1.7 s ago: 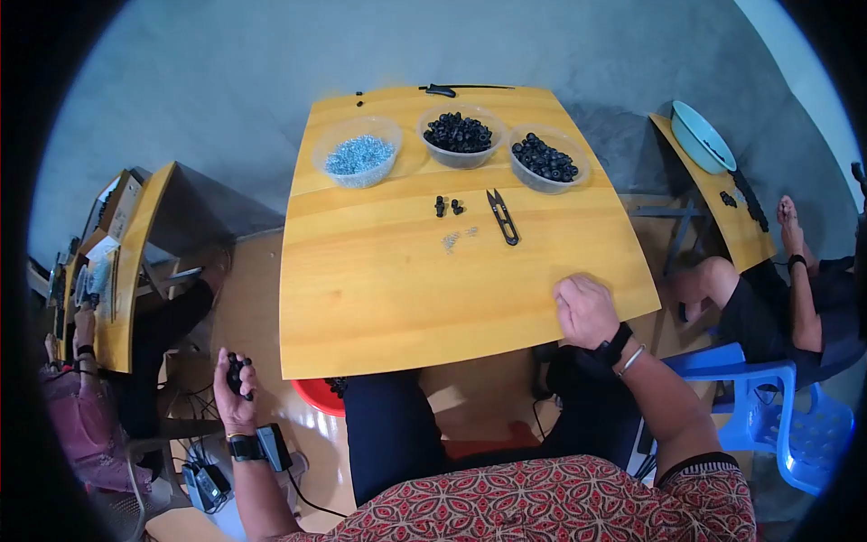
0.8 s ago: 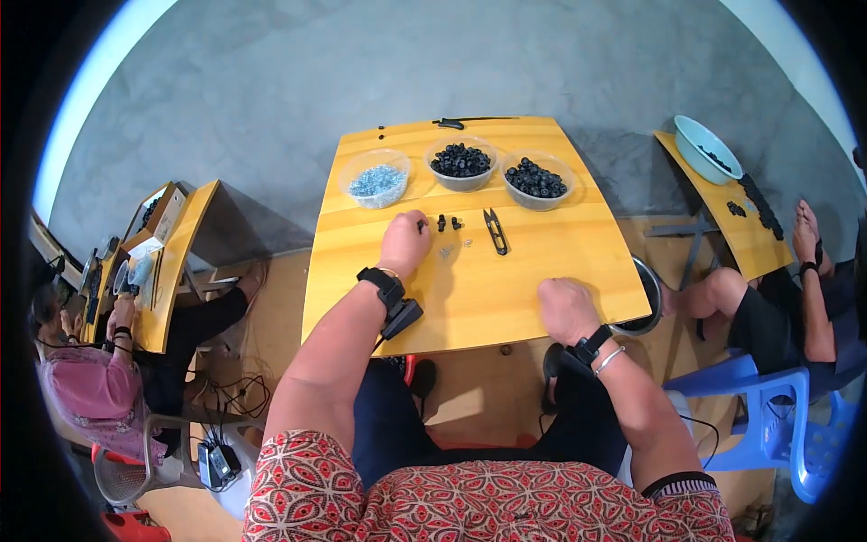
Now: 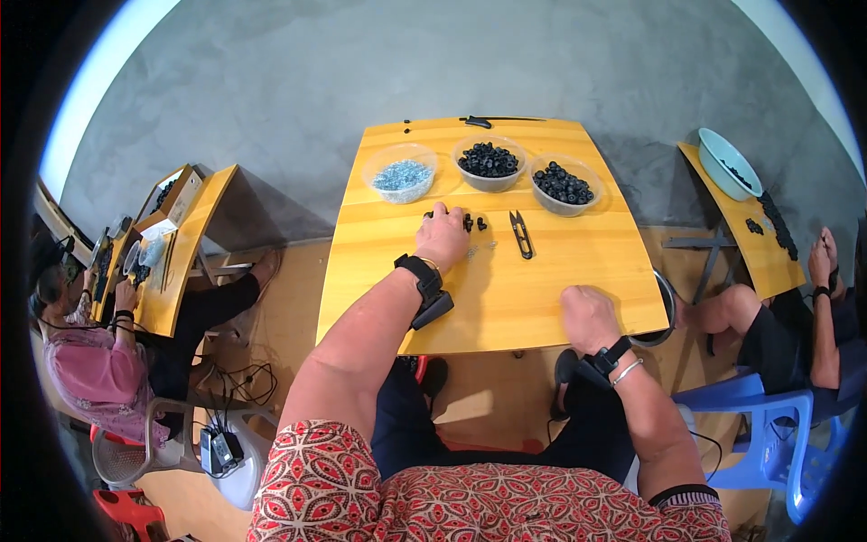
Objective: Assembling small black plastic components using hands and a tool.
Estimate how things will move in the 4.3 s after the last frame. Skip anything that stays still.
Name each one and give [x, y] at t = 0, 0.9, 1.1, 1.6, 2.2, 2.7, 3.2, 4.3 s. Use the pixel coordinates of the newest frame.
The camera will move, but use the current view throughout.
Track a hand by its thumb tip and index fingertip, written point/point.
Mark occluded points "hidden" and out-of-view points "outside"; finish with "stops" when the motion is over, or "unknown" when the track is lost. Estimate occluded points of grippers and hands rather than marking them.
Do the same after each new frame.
handful of black plastic caps: [447, 215] [480, 238] [480, 238] [480, 238] [469, 230] [452, 220] stops
left hand: [459, 234]/[455, 223] [451, 249]/[418, 208] [476, 298]/[433, 241] [457, 238]/[426, 212] [480, 264]/[476, 225] [490, 235]/[473, 185] [582, 295]/[582, 313] [510, 293]/[526, 300]
right hand: [570, 310]/[568, 305] [595, 311]/[590, 305] [602, 314]/[599, 310] [615, 323]/[613, 318] [593, 311]/[591, 304] [596, 293]/[593, 290] [608, 260]/[603, 241] [505, 226]/[503, 219]

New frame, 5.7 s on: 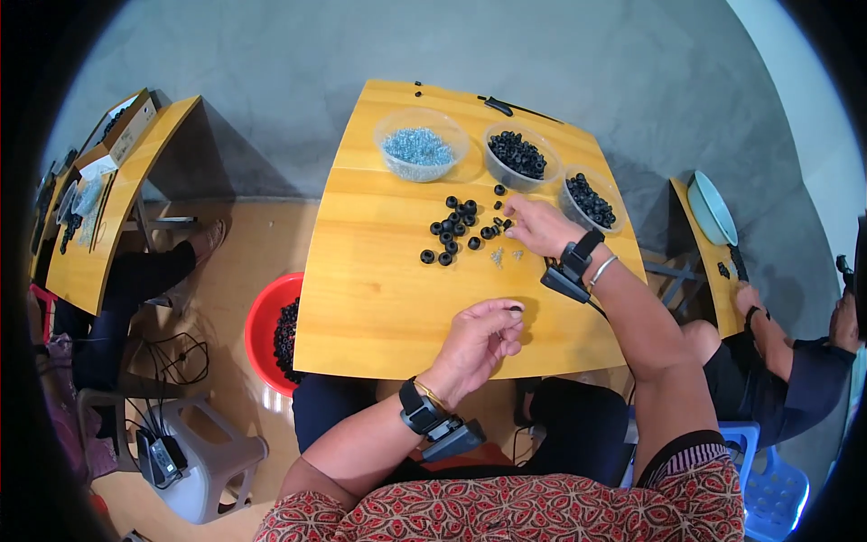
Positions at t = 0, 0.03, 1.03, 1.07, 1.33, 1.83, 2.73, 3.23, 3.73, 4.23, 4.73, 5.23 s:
round black plastic cap: [515, 309] [516, 309] [503, 289] [503, 291] [501, 289] [503, 287] [501, 293] [506, 297] [505, 294] [505, 294] [508, 294] [500, 288]
left hand: [512, 315]/[518, 310] [514, 316]/[519, 309] [495, 288]/[511, 288] [495, 287]/[512, 286] [491, 289]/[507, 279] [495, 293]/[511, 273] [495, 292]/[506, 285] [500, 297]/[511, 290] [499, 295]/[510, 295] [499, 292]/[508, 293] [501, 292]/[513, 294] [493, 287]/[504, 288]
right hand: [510, 232]/[510, 214] [510, 230]/[509, 212] [517, 235]/[516, 229] [515, 234]/[514, 228] [513, 238]/[512, 232] [522, 243]/[524, 239] [523, 234]/[526, 230] [533, 232]/[531, 228] [541, 220]/[544, 215] [543, 239]/[540, 233] [528, 232]/[526, 227] [554, 240]/[554, 228]

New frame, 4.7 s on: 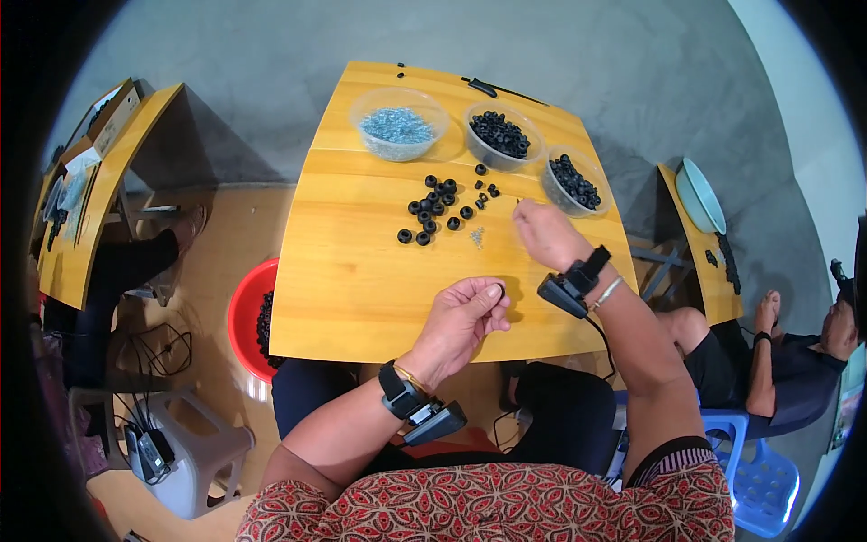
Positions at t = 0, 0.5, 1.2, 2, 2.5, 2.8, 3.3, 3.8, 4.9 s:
right hand: [520, 227]/[519, 222] [547, 236]/[547, 224] [543, 250]/[546, 239] [501, 235]/[505, 233] [518, 252]/[521, 249] [519, 243]/[525, 239] [515, 243]/[518, 238] [479, 238]/[479, 232] [531, 303]/[532, 296]

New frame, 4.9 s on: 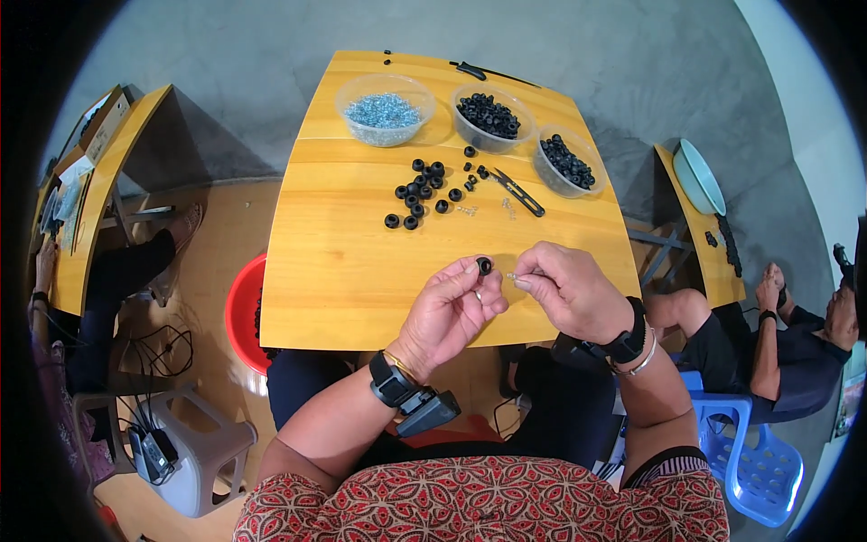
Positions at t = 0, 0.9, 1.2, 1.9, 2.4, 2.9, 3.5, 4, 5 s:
round black plastic cap: [484, 266] [505, 281] stops
small black plastic plug: hidden hidden [555, 258] [532, 264] [521, 276] [527, 269] [517, 273] [516, 272] [512, 278]
small metal spring: [515, 278] [509, 286] [500, 276] [497, 276] [499, 276] [500, 276] [500, 275] [501, 274] hidden
left hand: [470, 270]/[486, 266] [496, 287]/[506, 279] [487, 281]/[500, 278] [481, 281]/[493, 275] [485, 280]/[498, 273] stops
right hand: [524, 284]/[525, 277] [519, 287]/[526, 276] [542, 265]/[539, 258] [547, 247]/[514, 256] [526, 285]/[505, 256] [536, 271]/[517, 265] [523, 278]/[520, 270] stops

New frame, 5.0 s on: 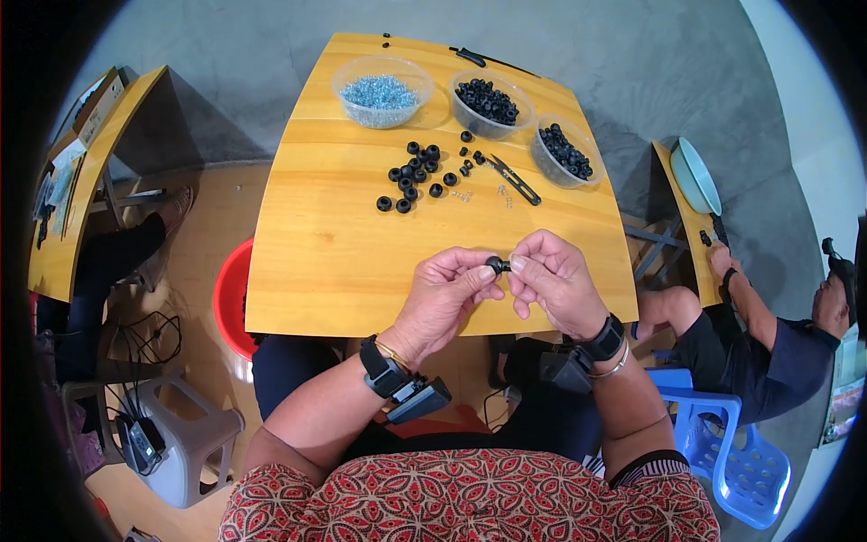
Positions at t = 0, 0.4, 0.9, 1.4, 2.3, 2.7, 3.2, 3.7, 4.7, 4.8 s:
round black plastic cap: [494, 264] [497, 270] [497, 271] [497, 272] [501, 277] [501, 280] [498, 280] [500, 282] stops
small black plastic plug: [507, 266] [507, 271] [508, 275] [508, 276] [511, 283] [511, 285] [508, 288] [508, 291] [515, 287] [514, 286]
left hand: [484, 271]/[491, 259] [489, 276]/[496, 265] [489, 276]/[496, 268] [493, 279]/[500, 271] [496, 280]/[508, 278] [496, 279]/[508, 283] [498, 279]/[502, 300] stops
right hand: [515, 261]/[513, 260] [515, 268]/[515, 267] [515, 272]/[516, 272] [515, 273]/[519, 282] [518, 278]/[515, 284] [516, 284]/[516, 290] [512, 290]/[514, 296] [519, 293]/[513, 288] [509, 301]/[500, 274] [507, 301]/[499, 275]

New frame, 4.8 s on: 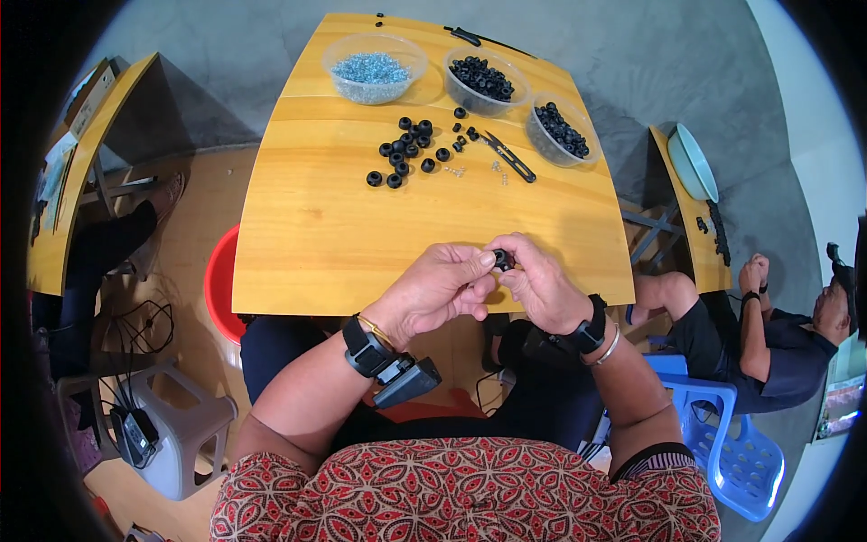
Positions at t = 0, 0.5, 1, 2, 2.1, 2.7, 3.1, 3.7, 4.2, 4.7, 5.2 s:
round black plastic cap: [500, 257] [498, 259] [498, 261] [491, 257] [492, 257] [493, 258] [494, 258] [505, 280] [515, 318] [527, 286] [517, 282]
left hand: [486, 254]/[497, 272] [485, 255]/[491, 273] [486, 259]/[495, 275] [492, 260]/[497, 277] [490, 258]/[496, 277] [481, 248]/[489, 269] [484, 251]/[490, 272] [531, 343]/[517, 221] [551, 354]/[551, 289] [522, 287]/[524, 257] [513, 283]/[523, 295]
right hand: [501, 279]/[493, 252] [499, 280]/[490, 253] [495, 281]/[489, 258] [486, 282]/[479, 249] [486, 281]/[479, 249] [483, 278]/[482, 249] [483, 279]/[482, 253] [482, 307]/[494, 272] [488, 338]/[496, 305] [495, 316]/[518, 265] [490, 314]/[503, 268]

